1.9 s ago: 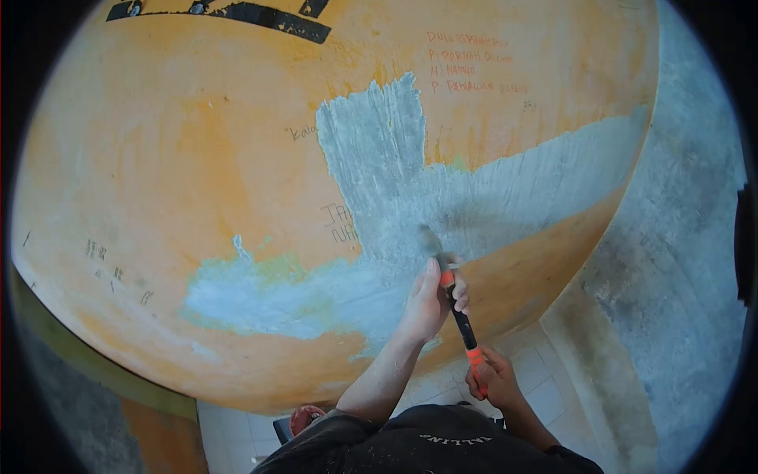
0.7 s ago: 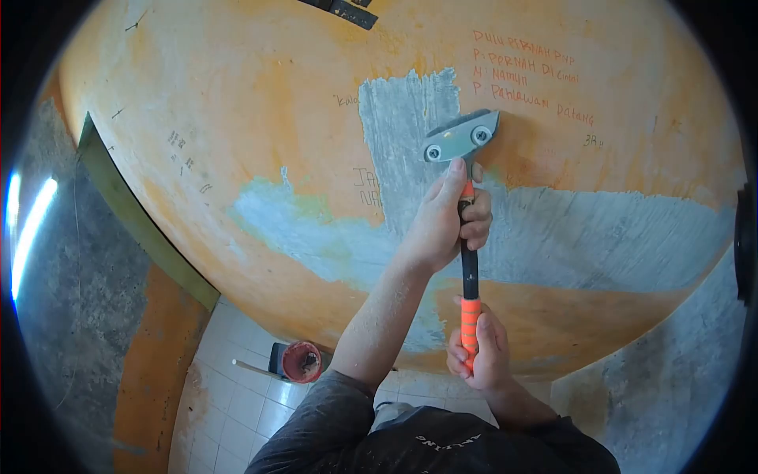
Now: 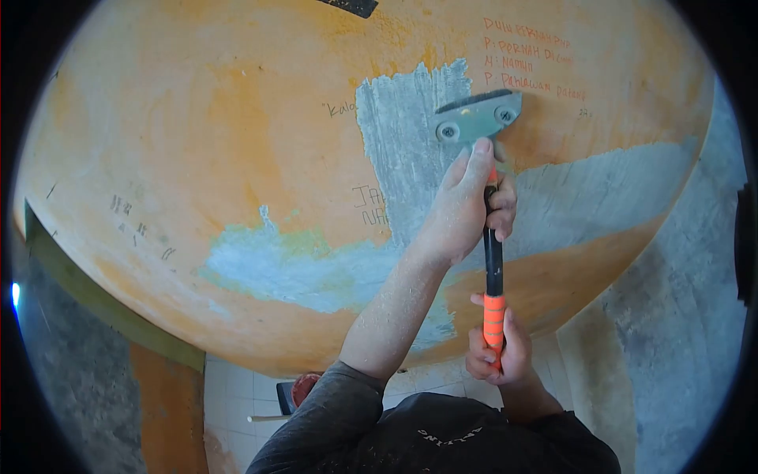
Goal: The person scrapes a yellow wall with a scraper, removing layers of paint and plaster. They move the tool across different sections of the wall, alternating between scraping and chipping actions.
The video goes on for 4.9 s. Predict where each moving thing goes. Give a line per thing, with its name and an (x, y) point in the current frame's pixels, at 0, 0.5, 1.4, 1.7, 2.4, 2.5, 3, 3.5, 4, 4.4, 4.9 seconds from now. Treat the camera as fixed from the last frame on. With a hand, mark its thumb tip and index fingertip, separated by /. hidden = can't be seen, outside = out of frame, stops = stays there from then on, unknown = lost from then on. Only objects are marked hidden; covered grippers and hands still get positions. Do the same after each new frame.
long-handled scraper with orange and black grip: (491, 216) (486, 219) (461, 303) (454, 290) (473, 254) (468, 264) (480, 250) (473, 265) (487, 243) (490, 243) (480, 264)
left hand: (480, 139)/(505, 160) (476, 148)/(500, 171) (446, 248)/(469, 266) (421, 230)/(460, 248) (431, 195)/(474, 216) (431, 201)/(472, 223) (435, 187)/(480, 208) (434, 204)/(476, 222) (444, 182)/(491, 201) (445, 178)/(492, 197) (440, 197)/(484, 215)
right hand: (514, 308)/(472, 298) (500, 315)/(457, 299) (462, 362)/(467, 347) (464, 361)/(477, 344) (489, 354)/(501, 335) (481, 360)/(493, 343) (495, 351)/(505, 333) (491, 349)/(501, 331) (505, 342)/(515, 322) (510, 340)/(522, 320) (501, 348)/(511, 328)

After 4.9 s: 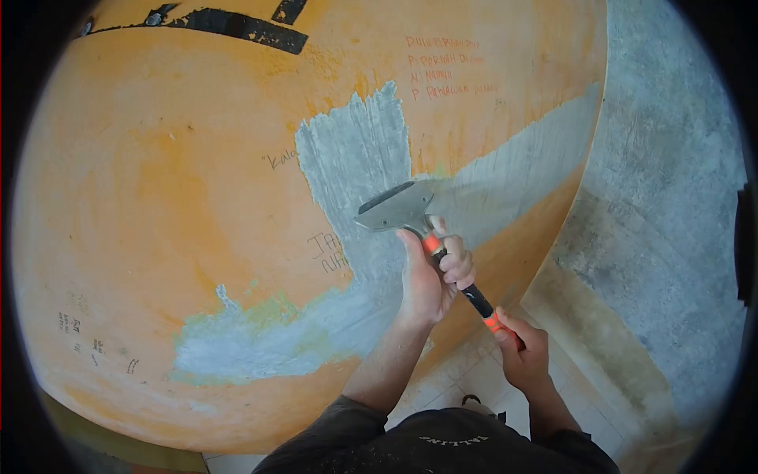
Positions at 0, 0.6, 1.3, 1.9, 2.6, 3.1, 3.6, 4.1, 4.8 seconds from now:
long-handled scraper with orange and black grip: (452, 269) (457, 248) (461, 229) (460, 256) (460, 250) (465, 194) (469, 221) (468, 202) (471, 187)
left hand: (396, 221)/(443, 223) (396, 208)/(447, 210) (399, 190)/(449, 189) (402, 215)/(451, 217) (398, 200)/(449, 203) (399, 148)/(452, 152) (401, 179)/(455, 181) (395, 153)/(451, 151) (389, 134)/(448, 134)
right hand: (499, 334)/(500, 313) (507, 321)/(507, 299) (512, 308)/(512, 285) (511, 323)/(510, 300) (515, 316)/(513, 293) (525, 279)/(524, 253) (532, 292)/(528, 268) (536, 283)/(532, 257) (543, 275)/(538, 247)

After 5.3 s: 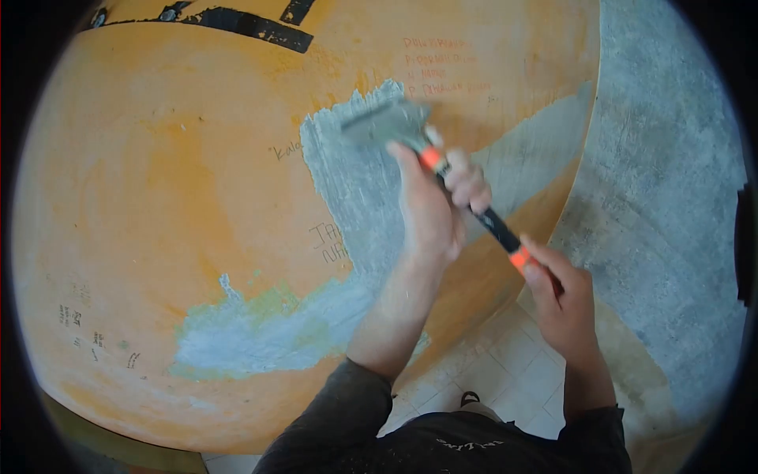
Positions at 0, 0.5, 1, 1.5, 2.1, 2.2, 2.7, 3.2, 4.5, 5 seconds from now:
long-handled scraper with orange and black grip: (462, 190) (451, 302) (477, 242) (471, 232) (471, 226) (472, 231) (467, 205) (470, 227) (461, 255) (461, 249)
left hand: (394, 143)/(446, 142) (411, 264)/(443, 268) (457, 196)/(479, 204) (459, 185)/(471, 191) (459, 181)/(472, 185) (459, 186)/(472, 190) (449, 156)/(473, 193) (453, 188)/(468, 181) (419, 230)/(446, 208) (410, 222)/(448, 204)
right hand: (531, 265)/(527, 238) (477, 354)/(479, 331) (507, 296)/(478, 293) (505, 280)/(476, 287) (508, 274)/(474, 285) (508, 275)/(477, 288) (507, 262)/(473, 276) (509, 275)/(477, 289) (497, 294)/(487, 279) (514, 294)/(489, 285)

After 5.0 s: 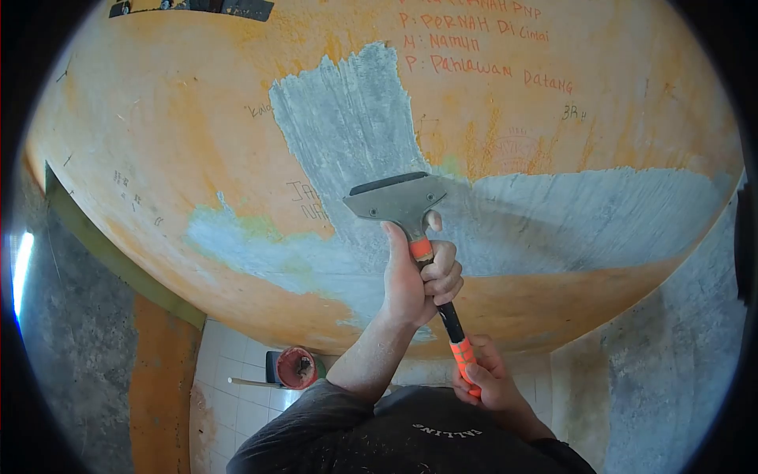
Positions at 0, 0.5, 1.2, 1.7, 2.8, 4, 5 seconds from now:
long-handled scraper with orange and black grip: (435, 280) (429, 268) (431, 268) (435, 275) (432, 260) (426, 237) (424, 233)
left hand: (380, 220)/(437, 222) (374, 200)/(440, 208) (375, 197)/(443, 213) unknown

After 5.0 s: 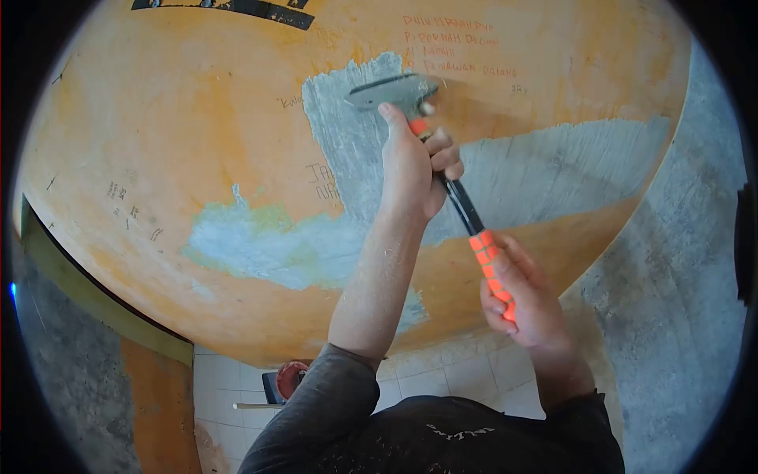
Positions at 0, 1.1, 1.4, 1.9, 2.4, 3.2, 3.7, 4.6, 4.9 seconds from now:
long-handled scraper with orange and black grip: (442, 168) (450, 166) (451, 159) (442, 193) (459, 301) (503, 248) (499, 250) (490, 237) (472, 239)
left hand: (380, 106)/(431, 112) (383, 83)/(435, 96) (384, 83)/(435, 95) (389, 114)/(431, 135) (439, 264)/(453, 278) (500, 220)/(500, 222) (494, 219)/(495, 218) (479, 198)/(492, 206) (460, 194)/(478, 201)
right hand: (500, 254)/(477, 243) (505, 249)/(477, 235) (508, 242)/(477, 230) (483, 266)/(462, 249) (474, 348)/(470, 337) (532, 293)/(511, 293) (522, 285)/(503, 291) (512, 283)/(488, 291) (486, 295)/(474, 286)

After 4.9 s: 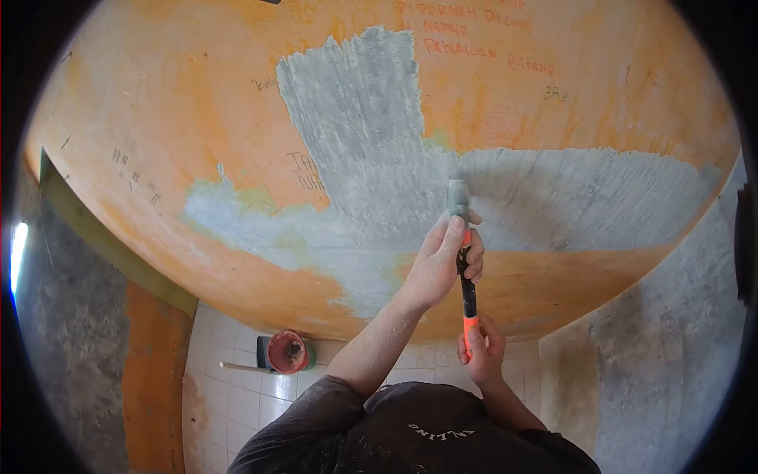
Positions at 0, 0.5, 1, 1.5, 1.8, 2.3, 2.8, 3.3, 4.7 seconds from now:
long-handled scraper with orange and black grip: (465, 265) (428, 263) (418, 253) (418, 249) (421, 246) (416, 253) (423, 226) (420, 255) (422, 233)
left hand: (457, 213)/(480, 224) (401, 204)/(437, 219) (388, 187)/(418, 211) (390, 180)/(419, 203) (388, 177)/(421, 201) (388, 182)/(421, 201) (387, 155)/(423, 172) (392, 187)/(424, 209) (389, 157)/(423, 172)
right hand: (469, 329)/(461, 314) (431, 347)/(446, 331) (421, 351)/(437, 335) (420, 348)/(436, 332) (423, 346)/(437, 330) (424, 349)/(437, 333) (435, 343)/(450, 323) (428, 349)/(443, 332) (431, 340)/(450, 321)

